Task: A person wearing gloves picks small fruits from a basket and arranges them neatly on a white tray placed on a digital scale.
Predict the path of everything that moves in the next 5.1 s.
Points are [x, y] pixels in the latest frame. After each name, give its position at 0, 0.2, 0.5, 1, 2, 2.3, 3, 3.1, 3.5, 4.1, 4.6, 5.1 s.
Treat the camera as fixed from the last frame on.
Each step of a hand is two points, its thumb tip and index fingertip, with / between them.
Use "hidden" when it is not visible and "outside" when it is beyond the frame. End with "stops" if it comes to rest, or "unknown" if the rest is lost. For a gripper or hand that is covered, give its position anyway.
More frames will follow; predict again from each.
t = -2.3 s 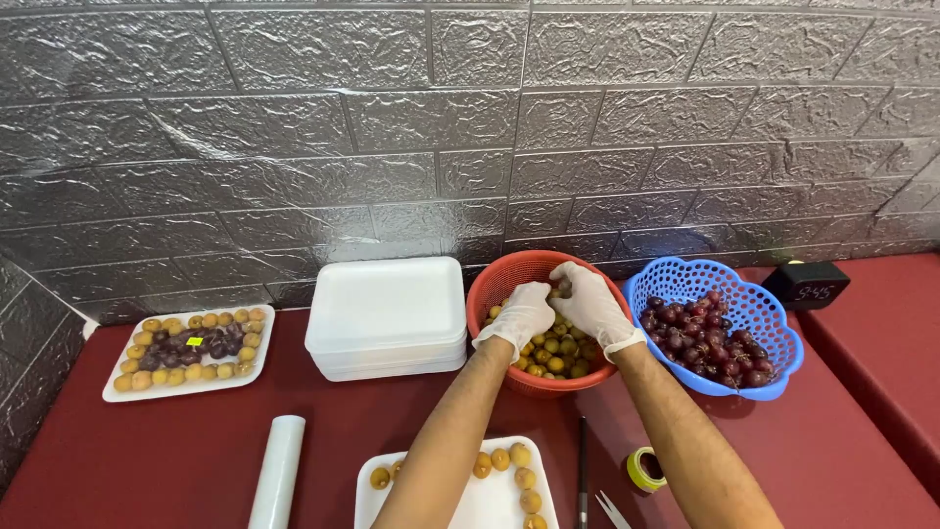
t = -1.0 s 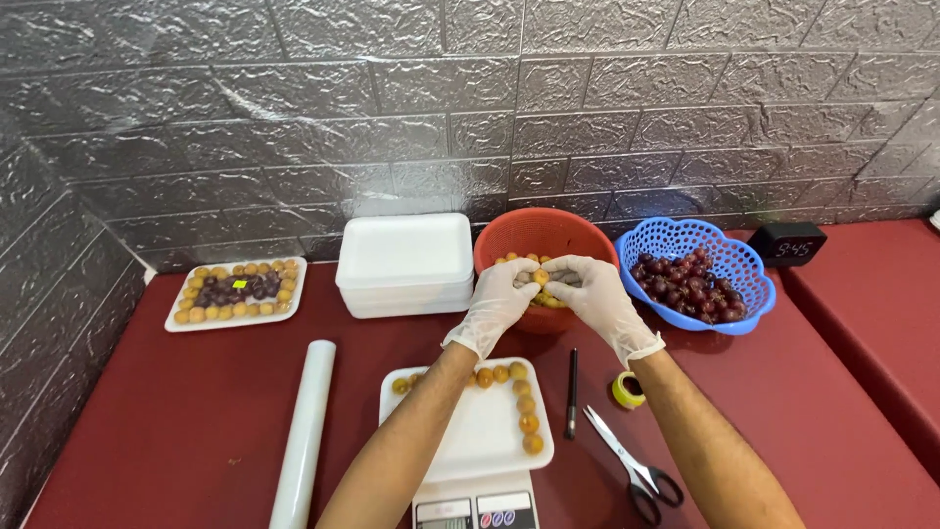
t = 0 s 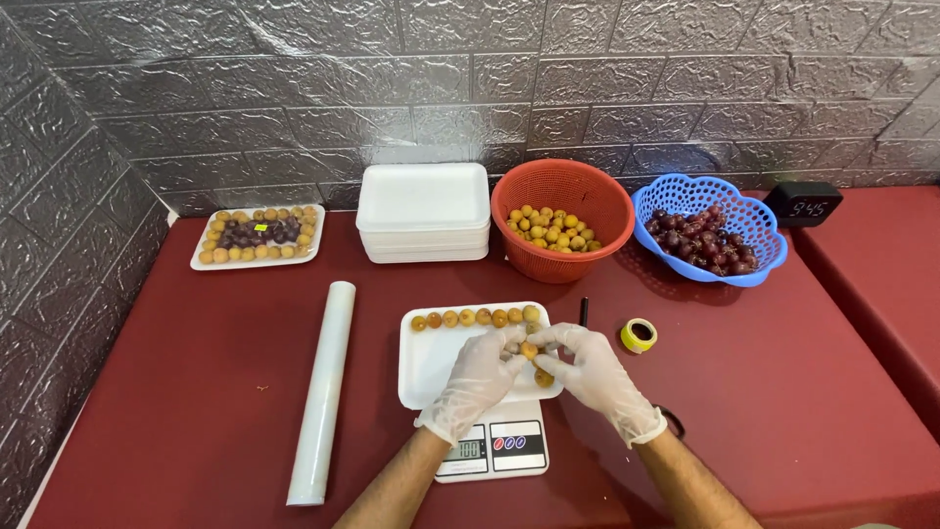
small yellow-orange fruit: [529, 350] [527, 364] [527, 374] stops
small yellow-orange fruit: hidden hidden hidden hidden hidden hidden hidden hidden [559, 195] [556, 189] [560, 183] [547, 228]
left hand: [527, 359]/[530, 338] [527, 378]/[528, 358] [523, 388]/[524, 368] [524, 387]/[522, 379] [540, 261]/[542, 265] [554, 206]/[559, 215] [553, 215]/[556, 217] [552, 214]/[553, 217] [550, 207]/[554, 205] [553, 196]/[556, 190] [557, 189]/[558, 179] [541, 239]/[543, 224]
right hand: [537, 362]/[530, 343] [535, 377]/[526, 358] [537, 390]/[526, 357] [536, 391]/[522, 356] [594, 251]/[588, 235] [585, 215]/[579, 208] [571, 223]/[569, 214] [568, 217]/[564, 205] [564, 207]/[561, 192] [557, 208]/[556, 191] [560, 200]/[561, 183] [550, 245]/[550, 223]

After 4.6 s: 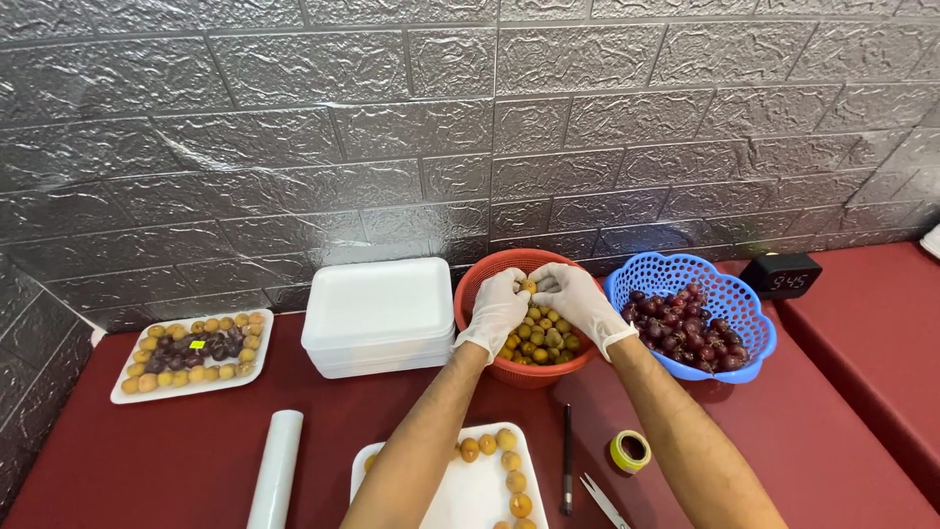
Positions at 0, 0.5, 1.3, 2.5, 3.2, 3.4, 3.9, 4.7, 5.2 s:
small yellow-orange fruit: [529, 287] [515, 347] [490, 484] outside stops
left hand: [526, 293]/[526, 279] [512, 360]/[513, 340] [490, 511]/[491, 477] outside outside outside/[473, 527] [482, 521]/[476, 504] [518, 342]/[514, 356] [524, 303]/[522, 314]
right hand: [531, 302]/[531, 282] [522, 374]/[520, 345] [499, 527]/[491, 495] outside outside outside outside/[487, 514] [527, 354]/[519, 347] [536, 316]/[531, 310]

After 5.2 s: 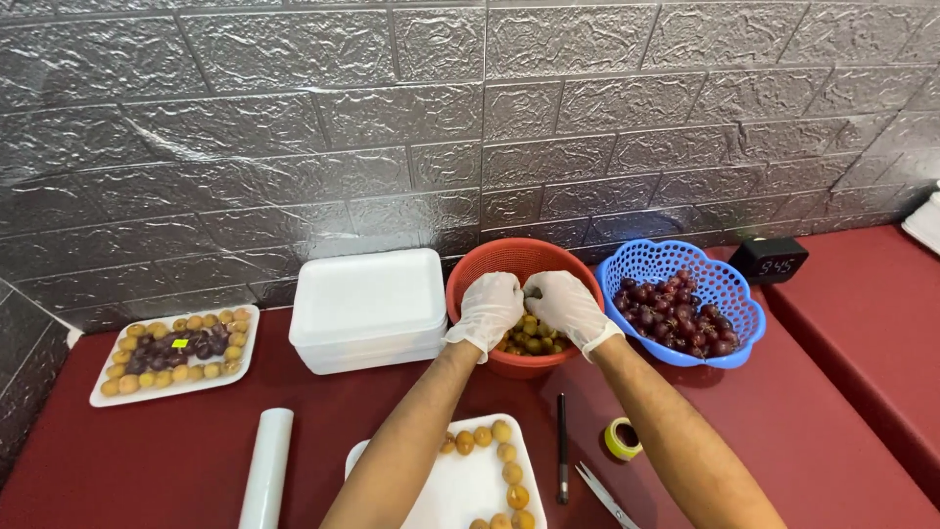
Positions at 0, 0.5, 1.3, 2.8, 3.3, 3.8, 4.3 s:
left hand: [518, 289]/[515, 300] [512, 303]/[511, 306] [513, 301]/[514, 295] [502, 274]/[503, 273] [504, 276]/[508, 266] [510, 277]/[512, 265] [509, 286]/[512, 272]
right hand: [529, 301]/[524, 296] [517, 313]/[525, 308] [522, 300]/[518, 288] [514, 290]/[511, 268] [514, 286]/[512, 264] [511, 284]/[512, 262] [513, 298]/[512, 268]

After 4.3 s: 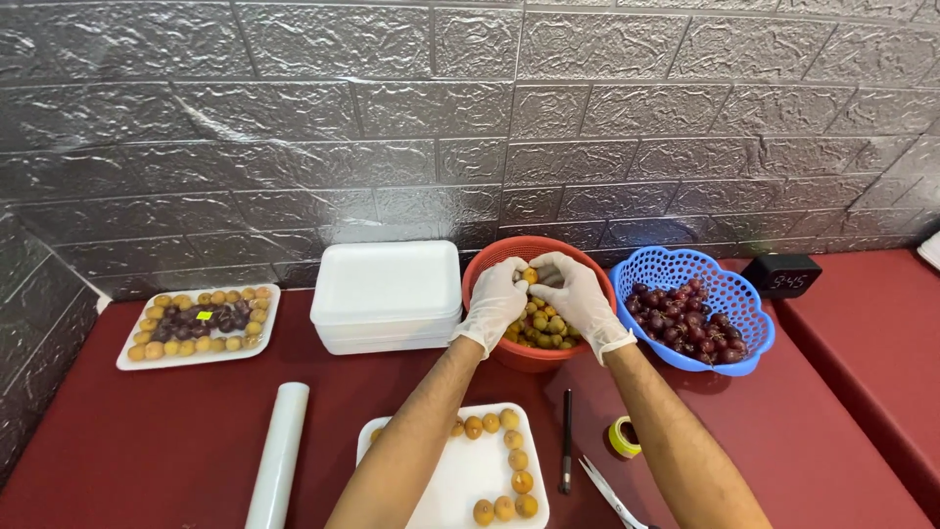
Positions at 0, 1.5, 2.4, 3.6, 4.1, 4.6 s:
small yellow-orange fruit: [529, 275] [460, 498] [462, 515] stops
left hand: [525, 282]/[528, 269] [458, 515]/[460, 486] outside/[458, 513] [443, 491]/[449, 476] [505, 334]/[506, 339] [517, 295]/[521, 303]
right hand: [527, 293]/[529, 264] outside/[456, 504] outside/[465, 519] [493, 493]/[479, 473] [555, 330]/[550, 316] [546, 301]/[540, 295]

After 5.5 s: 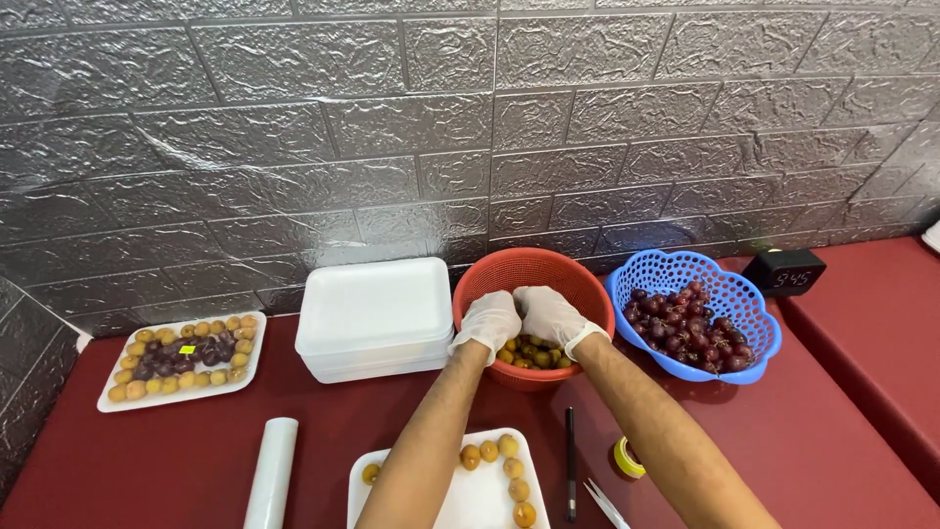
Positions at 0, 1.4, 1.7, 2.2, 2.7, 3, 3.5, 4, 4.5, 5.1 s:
small yellow-orange fruit: hidden [514, 294] [514, 290] [513, 283] [518, 292] [510, 325] [480, 417] [450, 502] outside outside
left hand: [505, 316]/[504, 315] [517, 306]/[508, 288] [502, 289]/[507, 285] [503, 289]/[508, 278] [513, 301]/[517, 283] [503, 335]/[507, 314] [472, 437]/[476, 410] [443, 527]/[448, 493] outside outside
right hand: [517, 332]/[511, 312] [507, 312]/[512, 287] [509, 306]/[510, 277] [514, 301]/[514, 277] [520, 313]/[519, 286] [510, 354]/[511, 321] [478, 464]/[473, 425] outside/[431, 523] outside outside

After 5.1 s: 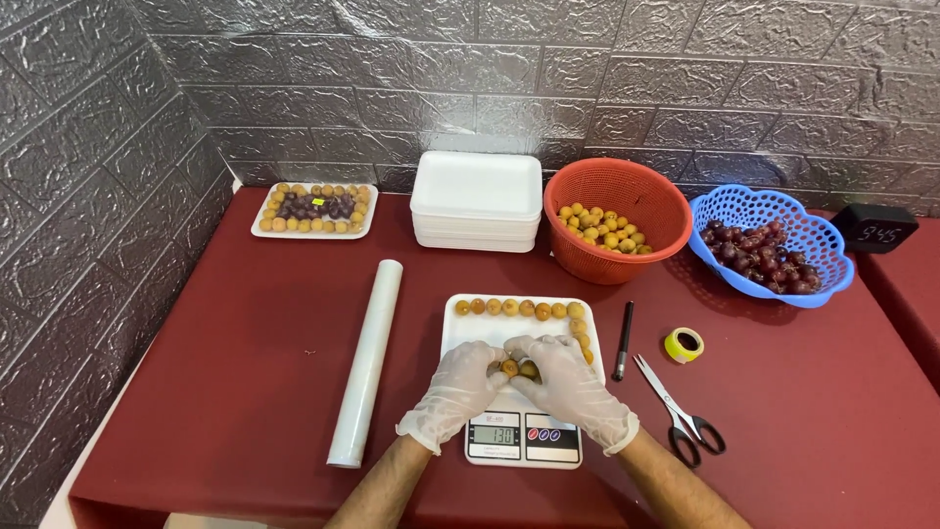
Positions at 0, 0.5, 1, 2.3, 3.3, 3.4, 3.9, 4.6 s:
left hand: [504, 381]/[506, 362] [506, 383]/[507, 363] [504, 383]/[505, 363] [507, 382]/[505, 360] [596, 224]/[597, 236] [602, 214]/[601, 222] [601, 208]/[601, 215] [595, 199]/[589, 205]
right hand: [517, 387]/[512, 357] [517, 386]/[509, 355] [517, 389]/[508, 356] [522, 387]/[512, 350] [607, 231]/[599, 223] [607, 224]/[604, 213] [607, 214]/[601, 207] [595, 216]/[592, 209]

